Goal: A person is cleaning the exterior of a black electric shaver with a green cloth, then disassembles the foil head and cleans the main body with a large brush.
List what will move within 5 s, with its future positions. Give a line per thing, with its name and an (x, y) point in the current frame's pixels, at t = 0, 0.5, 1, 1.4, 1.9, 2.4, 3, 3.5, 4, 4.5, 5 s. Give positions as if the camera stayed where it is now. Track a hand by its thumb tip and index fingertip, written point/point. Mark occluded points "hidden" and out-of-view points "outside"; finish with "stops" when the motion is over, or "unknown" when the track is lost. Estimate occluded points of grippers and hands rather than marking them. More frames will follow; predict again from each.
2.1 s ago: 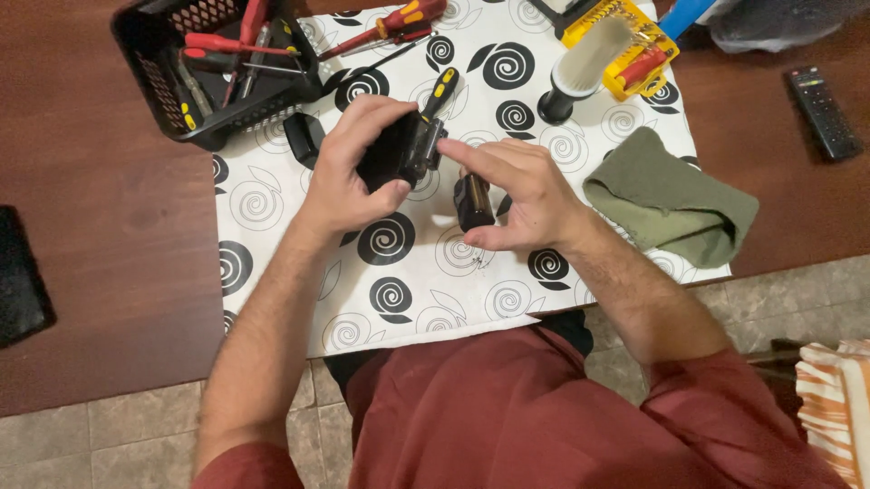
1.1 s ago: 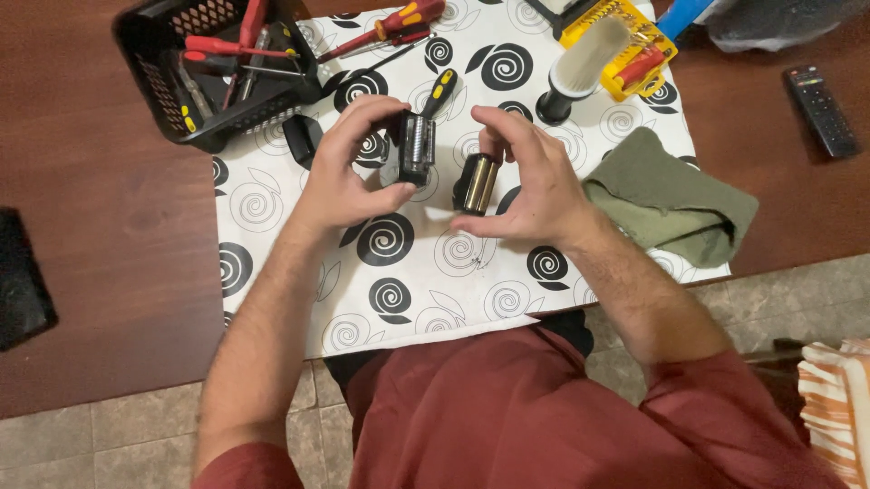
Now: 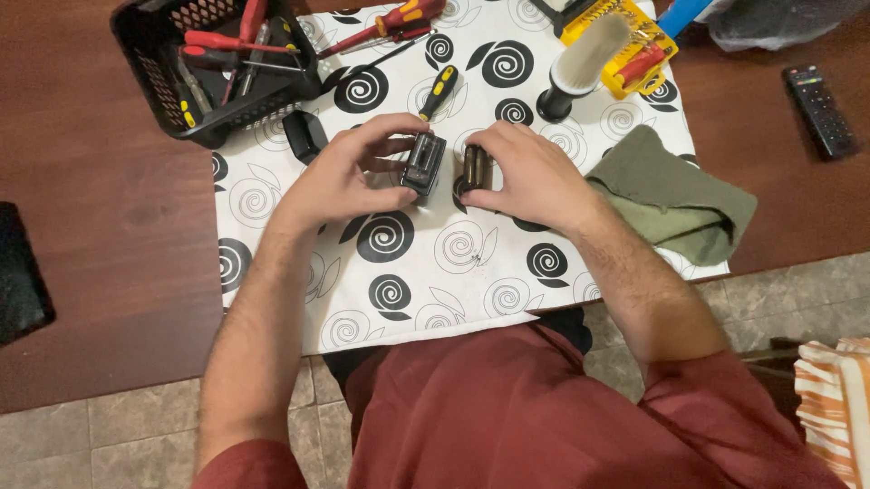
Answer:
black electric shaver body: (421, 166) (420, 164) (417, 164) (418, 176) (410, 168) (411, 170) (411, 169) (410, 172) (400, 167) (388, 144) (393, 143)
shaver foil head: (476, 168) (476, 165) (490, 144) (486, 158) (474, 166) (478, 171) (480, 168) (484, 176) (483, 174) (476, 177) (513, 169)
left hand: (411, 197)/(426, 123) (421, 210)/(427, 116) (413, 201)/(426, 132) (419, 203)/(434, 157) (404, 183)/(416, 168) (405, 182)/(418, 165) (405, 184)/(417, 167) (403, 184)/(427, 154) (394, 184)/(417, 151) (380, 167)/(399, 125) (395, 174)/(399, 110)
right hand: (465, 202)/(469, 144) (468, 196)/(472, 140) (487, 172)/(487, 118) (484, 189)/(480, 131) (472, 201)/(469, 144) (475, 207)/(469, 149) (475, 204)/(471, 145) (481, 214)/(478, 157) (477, 214)/(471, 152) (477, 214)/(458, 149) (533, 202)/(491, 136)

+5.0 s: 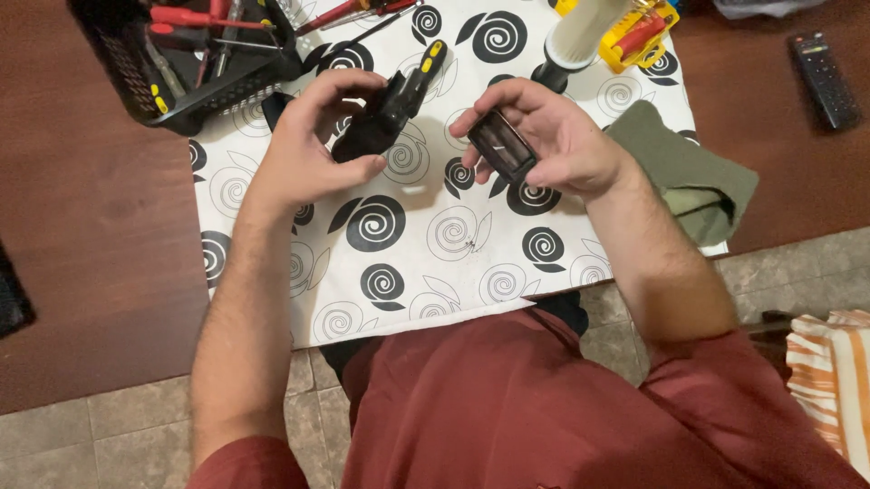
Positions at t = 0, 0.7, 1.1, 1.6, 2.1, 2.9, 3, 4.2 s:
black electric shaver body: (377, 121) (383, 133) (397, 144) (410, 157) (416, 167) (416, 158) (400, 150) (405, 152)
shaver foil head: (503, 145) (511, 117) (494, 95) (488, 110) (482, 114) stops
large brush with black handle and white bristles: (571, 48) (571, 48) (571, 48) (571, 48) (571, 48) (606, 35) (589, 26) (503, 115)
left hand: (379, 154)/(381, 84) (387, 167)/(390, 90) (403, 188)/(412, 105) (410, 197)/(419, 113) (414, 200)/(426, 140) (413, 187)/(405, 118) (404, 184)/(378, 104) (420, 197)/(397, 120)
right hand: (524, 180)/(479, 110) (520, 153)/(500, 82) (501, 128)/(484, 67) (497, 145)/(480, 91) (578, 86)/(664, 5) (606, 66)/(629, 29) (624, 53)/(649, 13) (540, 109)/(547, 96)

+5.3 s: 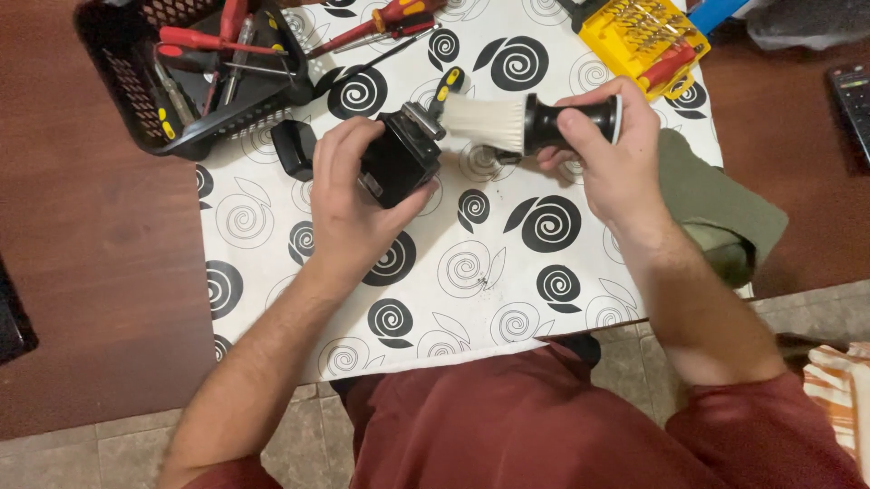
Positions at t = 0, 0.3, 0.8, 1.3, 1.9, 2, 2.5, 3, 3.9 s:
black electric shaver body: (400, 158) (422, 160) (414, 174) (407, 173) (398, 153) (402, 151) (404, 150) (406, 151) (400, 147)
large brush with black handle and white bristles: (527, 124) (525, 135) (535, 125) (556, 127) (501, 177) (514, 188) (514, 169) (506, 152) (485, 160)
left hand: (429, 180)/(378, 127) (442, 200)/(405, 128) (410, 188)/(414, 138) (385, 168)/(413, 166) (407, 179)/(387, 109) (397, 172)/(385, 107) (396, 160)/(395, 111) (394, 158)/(395, 111) (396, 149)/(395, 108)
right hand: (565, 113)/(582, 109) (559, 122)/(570, 114) (570, 114)/(587, 105) (594, 116)/(613, 102) (510, 196)/(535, 177) (522, 202)/(545, 181) (521, 194)/(550, 175) (520, 179)/(545, 157) (507, 185)/(508, 192)

